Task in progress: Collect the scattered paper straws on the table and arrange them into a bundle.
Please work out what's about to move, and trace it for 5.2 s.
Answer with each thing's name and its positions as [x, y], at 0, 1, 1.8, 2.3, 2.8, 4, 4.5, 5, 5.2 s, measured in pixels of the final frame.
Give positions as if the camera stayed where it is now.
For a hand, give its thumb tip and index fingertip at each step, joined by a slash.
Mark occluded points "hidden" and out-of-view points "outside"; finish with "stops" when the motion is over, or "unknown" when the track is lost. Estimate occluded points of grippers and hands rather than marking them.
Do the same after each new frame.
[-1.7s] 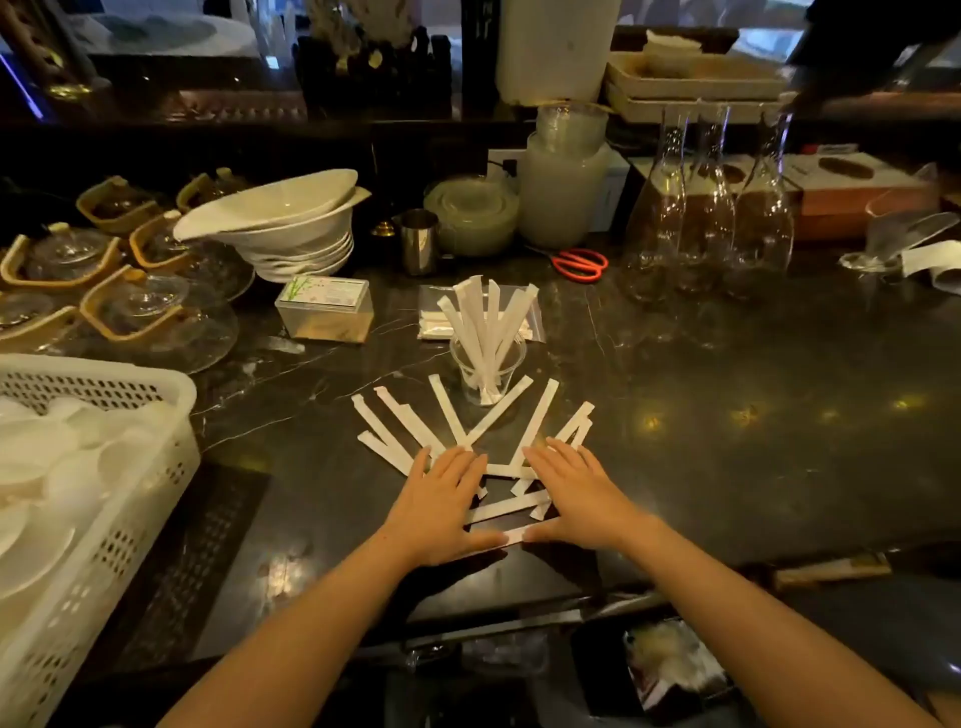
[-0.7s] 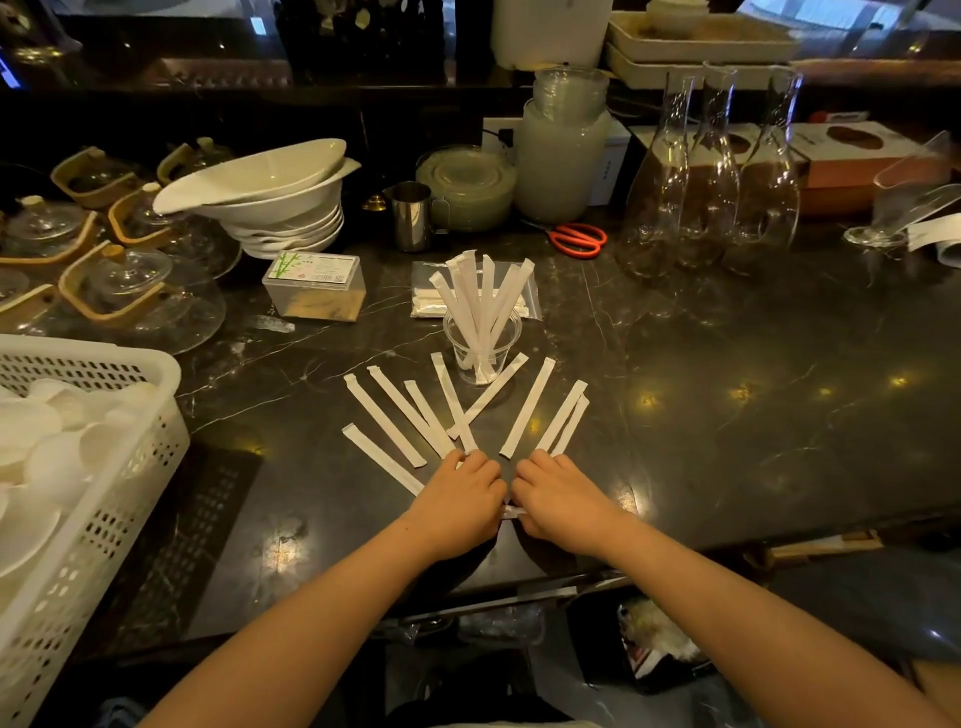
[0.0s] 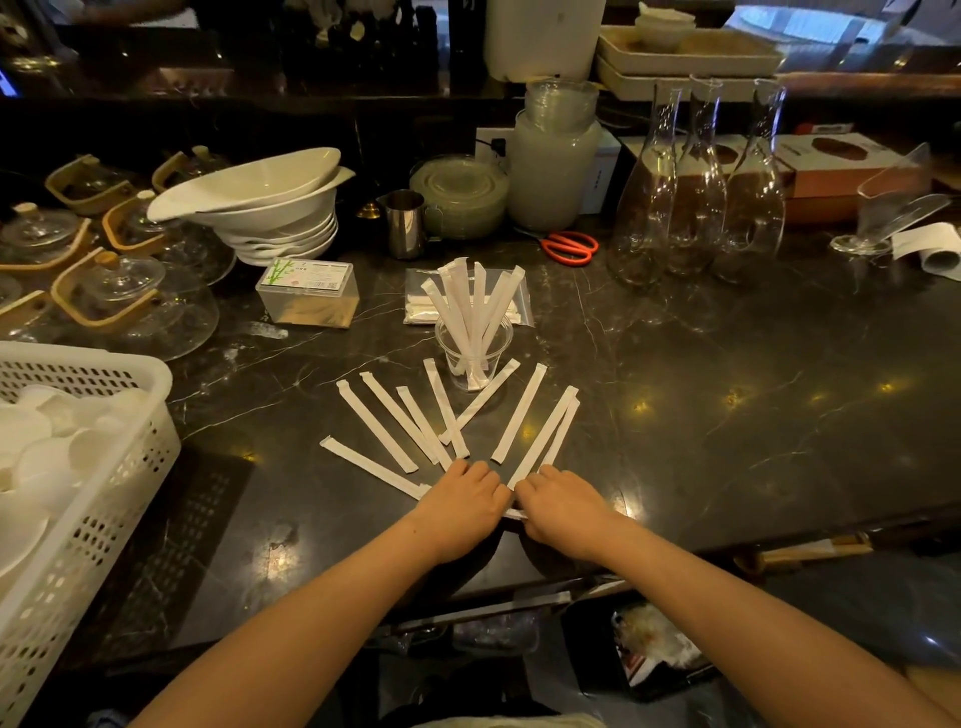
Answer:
bundle of white paper-wrapped straws: [510, 507] [507, 421] [414, 447] [417, 451] [430, 454] [416, 414] [377, 443] [320, 459] [320, 470]
left hand: [498, 494]/[496, 482] [527, 419]/[520, 448] [429, 423]/[419, 461] [434, 433]/[422, 464] [450, 438]/[434, 467] [450, 423]/[448, 413] [399, 433]/[414, 418] [343, 440]/[344, 462] [341, 450]/[339, 474]
right hand: [524, 502]/[523, 492] [504, 415]/[532, 390] [543, 450]/[462, 389] [537, 444]/[490, 410] [561, 447]/[533, 435] [398, 370]/[387, 389] [358, 412]/[344, 412] [401, 445]/[428, 386] [399, 443]/[446, 390]

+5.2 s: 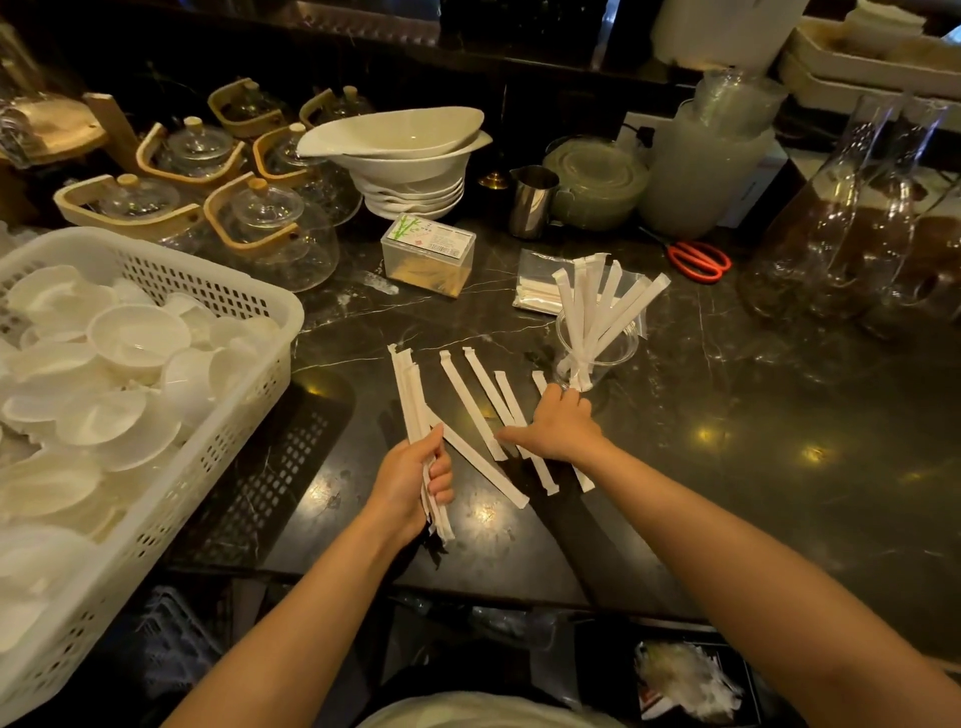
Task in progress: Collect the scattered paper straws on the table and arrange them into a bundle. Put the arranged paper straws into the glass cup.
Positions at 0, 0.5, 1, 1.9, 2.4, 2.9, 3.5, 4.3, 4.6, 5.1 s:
bundle of white paper-wrapped straws: [422, 440] [401, 460] [396, 464] [519, 357] [564, 344] [557, 366] [578, 322] [607, 308] [593, 327] [590, 323]
left hand: [443, 425]/[441, 449] [423, 446]/[418, 471] [417, 449]/[410, 476] [535, 402]/[534, 373] [573, 364]/[589, 349] [562, 369]/[569, 358] [592, 346]/[595, 326] [622, 307]/[633, 282] [620, 295]/[624, 285] [582, 268]/[584, 248]
right hand: [495, 429]/[547, 386] [442, 454]/[482, 397] [480, 426]/[477, 409] [510, 365]/[504, 340] [528, 351]/[530, 331] [523, 369]/[536, 344] [555, 288]/[558, 289] [600, 262]/[596, 257] [603, 278]/[604, 282] [645, 285]/[635, 261]

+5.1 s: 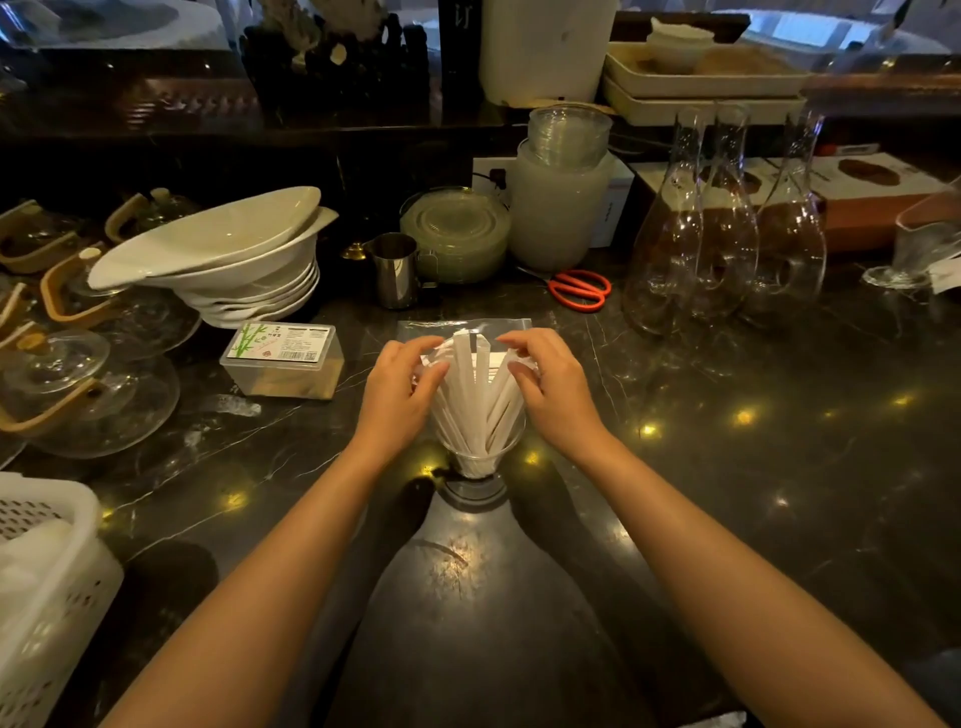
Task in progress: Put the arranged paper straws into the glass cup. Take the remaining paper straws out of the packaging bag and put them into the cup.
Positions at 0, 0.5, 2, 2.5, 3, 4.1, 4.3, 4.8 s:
clear plastic zip bag: [466, 348] [466, 348] [469, 335] [453, 234] [440, 401] [519, 633] [506, 661] [460, 656]
bunch of white paper-wrapped straws: [468, 368] [468, 368] [470, 354] [455, 264] [445, 460] [495, 697] [490, 719] [457, 707]
left hand: [441, 357]/[441, 331] [415, 343]/[415, 320] [426, 342]/[425, 343] [393, 210]/[393, 222] [377, 397]/[355, 388] [547, 574]/[534, 597] [565, 600]/[524, 601] [501, 601]/[475, 597]
right hand: [512, 360]/[495, 336] [502, 337]/[505, 309] [501, 338]/[526, 330] [499, 244]/[511, 233] [500, 398]/[523, 355] [537, 557]/[542, 586] [501, 568]/[516, 615] [424, 577]/[458, 609]

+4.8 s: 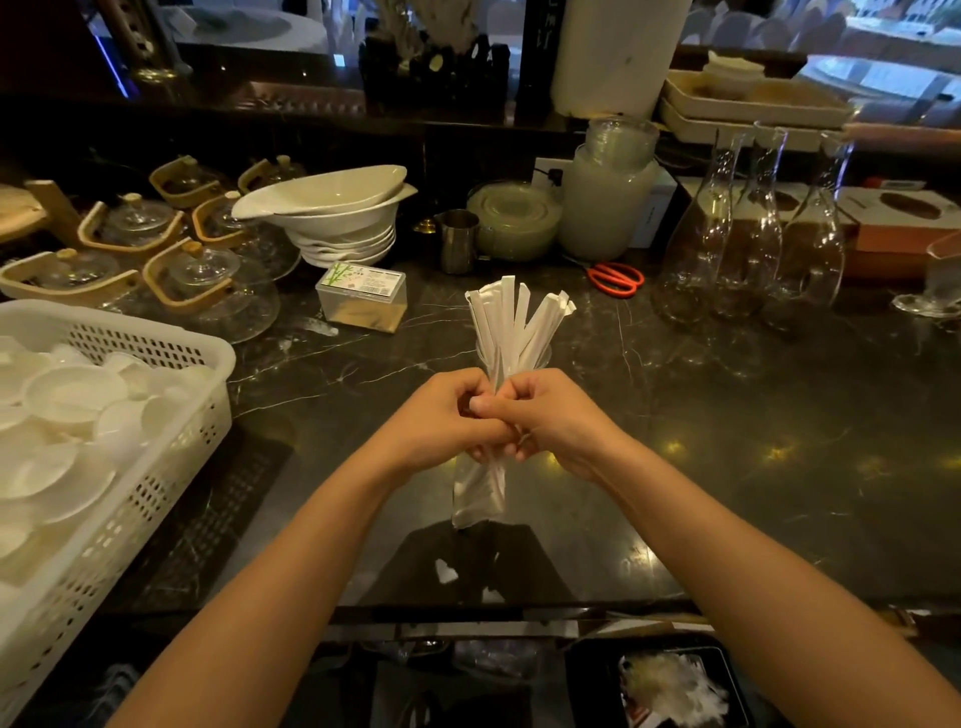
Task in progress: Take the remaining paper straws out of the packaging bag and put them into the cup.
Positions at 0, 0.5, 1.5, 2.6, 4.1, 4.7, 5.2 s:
clear plastic zip bag: [483, 447] [469, 441] [458, 426] [469, 414] [462, 221] [542, 253] [543, 256]
bunch of white paper-wrapped straws: [478, 473] [468, 462] [459, 452] [465, 432] [452, 226] [522, 253] [506, 326]
left hand: [515, 430]/[498, 416] [487, 398]/[487, 410] [471, 362]/[472, 388] [409, 368]/[400, 396] [456, 188]/[462, 178] [542, 236]/[545, 217] [542, 243]/[547, 227]
right hand: [465, 399]/[485, 421] [453, 407]/[474, 402] [455, 381]/[456, 405] [535, 384]/[548, 389] [512, 273]/[524, 203] [545, 231]/[546, 216] [551, 235]/[550, 231]

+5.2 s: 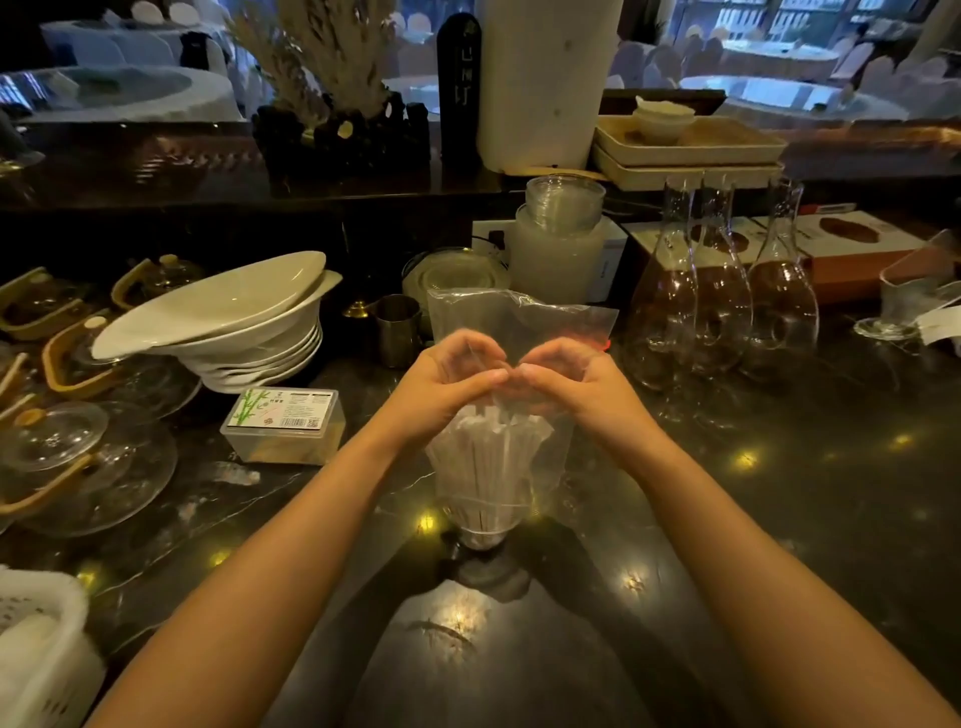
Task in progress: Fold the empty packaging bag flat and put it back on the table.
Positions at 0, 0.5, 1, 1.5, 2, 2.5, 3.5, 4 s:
clear plastic zip bag: [510, 393] [518, 309] [478, 178] [483, 271] [484, 280] [483, 300] [493, 391] [491, 395]
left hand: [506, 374]/[510, 358] [474, 264]/[489, 276] [410, 95]/[437, 88] [393, 258]/[416, 250] [388, 301]/[409, 303] [422, 307]/[421, 296] [437, 402]/[437, 384] [479, 397]/[460, 365]
right hand: [516, 365]/[515, 363] [548, 281]/[549, 293] [570, 252]/[631, 210] [587, 327]/[572, 332] [589, 286]/[579, 295] [545, 291]/[567, 262] [561, 400]/[544, 390] [508, 394]/[523, 365]

